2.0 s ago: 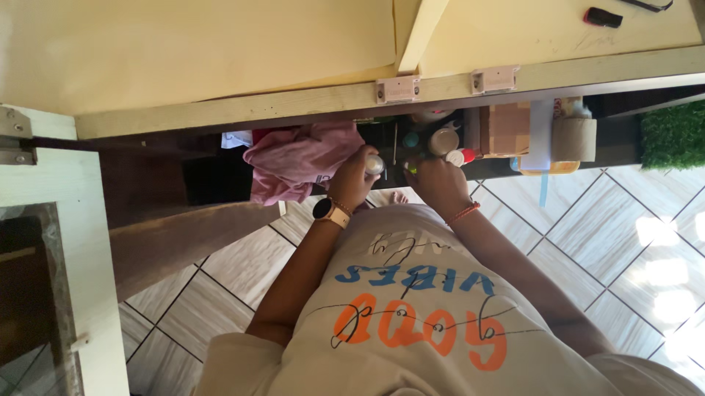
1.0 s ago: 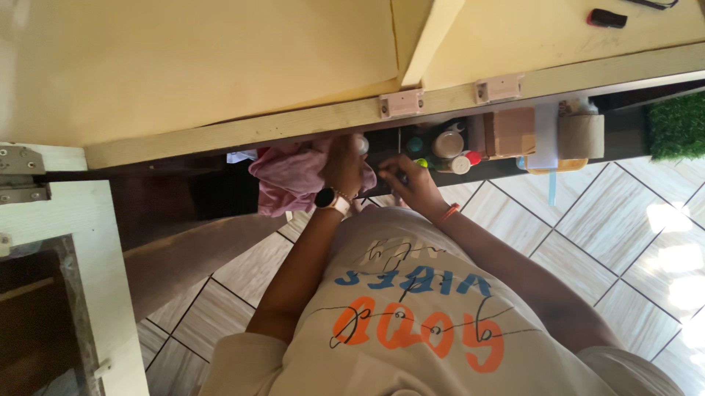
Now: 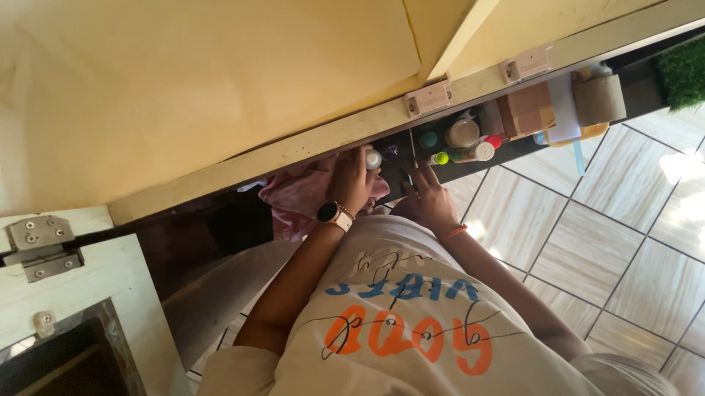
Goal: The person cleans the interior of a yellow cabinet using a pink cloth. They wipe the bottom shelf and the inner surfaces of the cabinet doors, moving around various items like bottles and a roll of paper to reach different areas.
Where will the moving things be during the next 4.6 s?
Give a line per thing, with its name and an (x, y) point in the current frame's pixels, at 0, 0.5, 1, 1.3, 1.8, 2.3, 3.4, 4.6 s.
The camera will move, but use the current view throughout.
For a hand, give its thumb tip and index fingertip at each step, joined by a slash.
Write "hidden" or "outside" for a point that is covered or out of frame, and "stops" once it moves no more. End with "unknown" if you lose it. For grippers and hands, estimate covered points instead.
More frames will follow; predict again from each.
cream paper liner sheet: (209, 82) (209, 82) (209, 82) (209, 82) (209, 82) (209, 82) (209, 82) outside
small white bottle: (372, 160) (373, 158) (374, 158) (377, 155) (373, 129) stops
dark pencil: (413, 148) (405, 154) (402, 151) (406, 150) (428, 146) (553, 33) outside outside
left hand: (378, 171)/(370, 149) (375, 174)/(367, 151) (374, 170)/(368, 149) (377, 168)/(372, 146) (381, 181)/(367, 143) (608, 132)/(608, 99) (365, 122)/(381, 118) (251, 58)/(219, 6)
right hand: (407, 186)/(408, 168) (409, 175)/(413, 164) (405, 173)/(413, 158) (411, 179)/(415, 168) (469, 185)/(466, 173) (626, 81)/(638, 68) (448, 92)/(443, 77) (335, 17)/(342, 12)

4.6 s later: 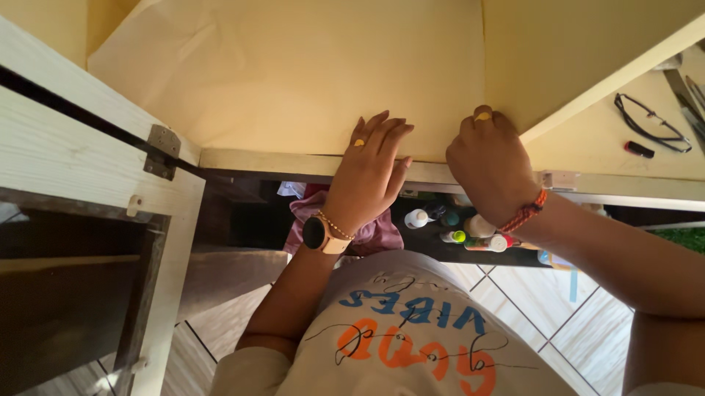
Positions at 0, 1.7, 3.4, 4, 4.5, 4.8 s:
cream paper liner sheet: (308, 72) (377, 60) (395, 87) (399, 94) (392, 125) (342, 177)
left hand: (408, 162)/(408, 127) (313, 117)/(294, 81) (322, 129)/(325, 88) (304, 149)/(295, 93) (293, 170)/(304, 129) (254, 238)/(270, 196)
right hand: (471, 157)/(477, 156) (240, 30)/(250, 14) unknown

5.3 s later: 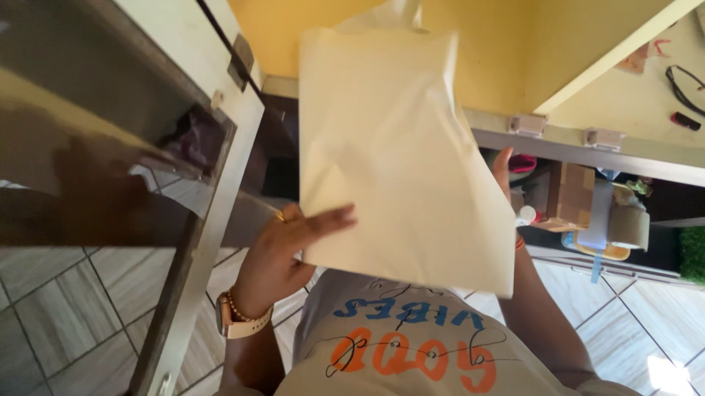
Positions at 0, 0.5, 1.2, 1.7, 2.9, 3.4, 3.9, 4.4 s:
pink cloth: (358, 160) (358, 160) (358, 160) (358, 160) (384, 183) (387, 183) (396, 206) (417, 134)
cream paper liner sheet: (397, 160) (430, 246) (439, 241) (438, 205) (491, 184) (558, 174) (575, 170) (575, 170)
left hand: (309, 250)/(349, 220) (351, 343)/(376, 343) (340, 293)/(366, 286) (350, 244)/(369, 231) (369, 195)/(365, 160) (366, 186)/(358, 177) (386, 195)/(379, 184) (371, 169)/(354, 148)
right hand: (509, 150)/(443, 144) (480, 208)/(454, 197) (507, 207)/(459, 199) (478, 197)/(477, 178) (542, 180)/(550, 168) (531, 187)/(537, 177) (457, 222)/(455, 187) (427, 159)/(445, 101)

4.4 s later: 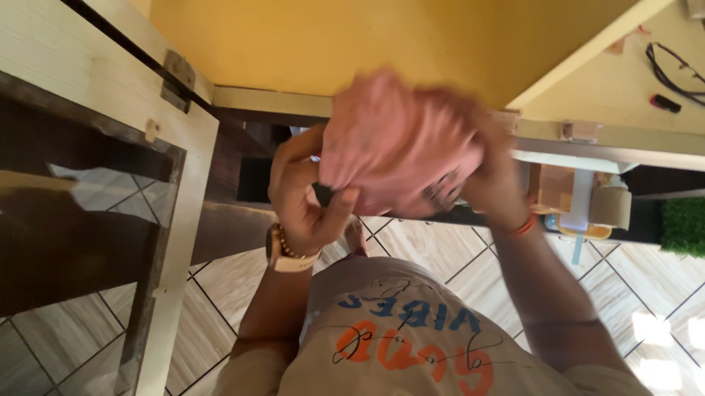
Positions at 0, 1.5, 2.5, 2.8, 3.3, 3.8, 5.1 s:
pink cloth: (399, 143) outside outside outside outside outside outside
left hand: (353, 181)/(333, 159) outside (330, 14)/(324, 9) (328, 16)/(322, 10) (326, 11)/(321, 4) (322, 8)/(317, 1) (318, 3)/outside
right hand: (413, 163)/(428, 101) outside outside outside (284, 26)/(234, 13) (220, 4)/outside (333, 36)/outside

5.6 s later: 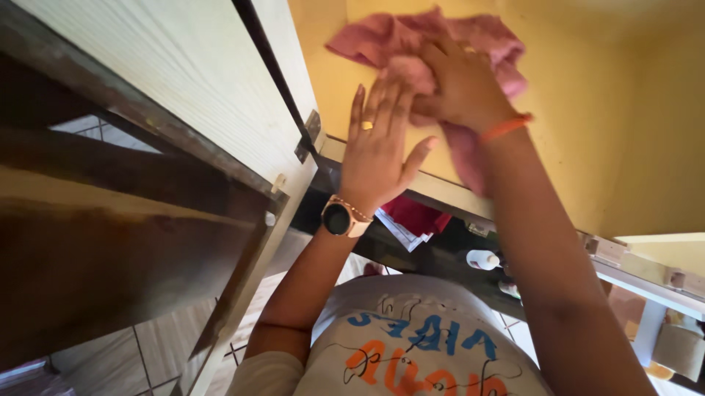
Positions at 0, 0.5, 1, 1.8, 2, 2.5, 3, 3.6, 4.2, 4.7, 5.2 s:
pink cloth: (430, 61) (409, 60) (427, 63) (429, 58) (395, 62) (451, 54) (396, 68) (511, 78) (487, 87) (435, 62) (477, 55)
left hand: (433, 138)/(409, 84) (430, 137)/(397, 72) (433, 143)/(397, 73) (436, 140)/(401, 72) (436, 140)/(397, 71) (438, 142)/(399, 70) (431, 141)/(395, 75) (440, 145)/(394, 84) (458, 154)/(443, 111) (450, 155)/(442, 117) (449, 135)/(405, 65)
right hand: (410, 115)/(410, 57) (394, 126)/(383, 66) (391, 121)/(392, 54) (406, 109)/(413, 44) (389, 146)/(377, 78) (416, 81)/(458, 23) (385, 113)/(399, 42) (515, 29)/(508, 6) (489, 44)/(496, 2) (415, 89)/(427, 35) (442, 72)/(478, 3)

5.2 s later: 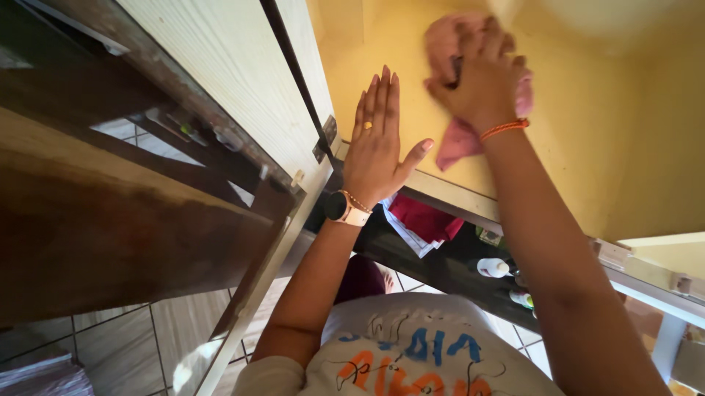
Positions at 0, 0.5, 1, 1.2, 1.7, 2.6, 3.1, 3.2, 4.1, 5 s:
pink cloth: (463, 72) (437, 112) (442, 84) (404, 114) (489, 85) (468, 127) (467, 117) (489, 116) (528, 155) (554, 153)
left hand: (432, 142)/(391, 79) (430, 142)/(395, 79) (433, 146)/(399, 82) (433, 144)/(396, 80) (438, 148)/(398, 84) (439, 147)/(407, 87) (439, 147)/(409, 90) (439, 147)/(410, 90) (437, 150)/(419, 100) (434, 144)/(425, 110)
right hand: (431, 86)/(461, 24) (420, 133)/(405, 81) (424, 108)/(439, 53) (398, 148)/(390, 86) (475, 94)/(496, 39) (468, 159)/(471, 109) (455, 143)/(467, 102) (478, 132)/(499, 93) (510, 183)/(538, 135) (533, 194)/(566, 137)

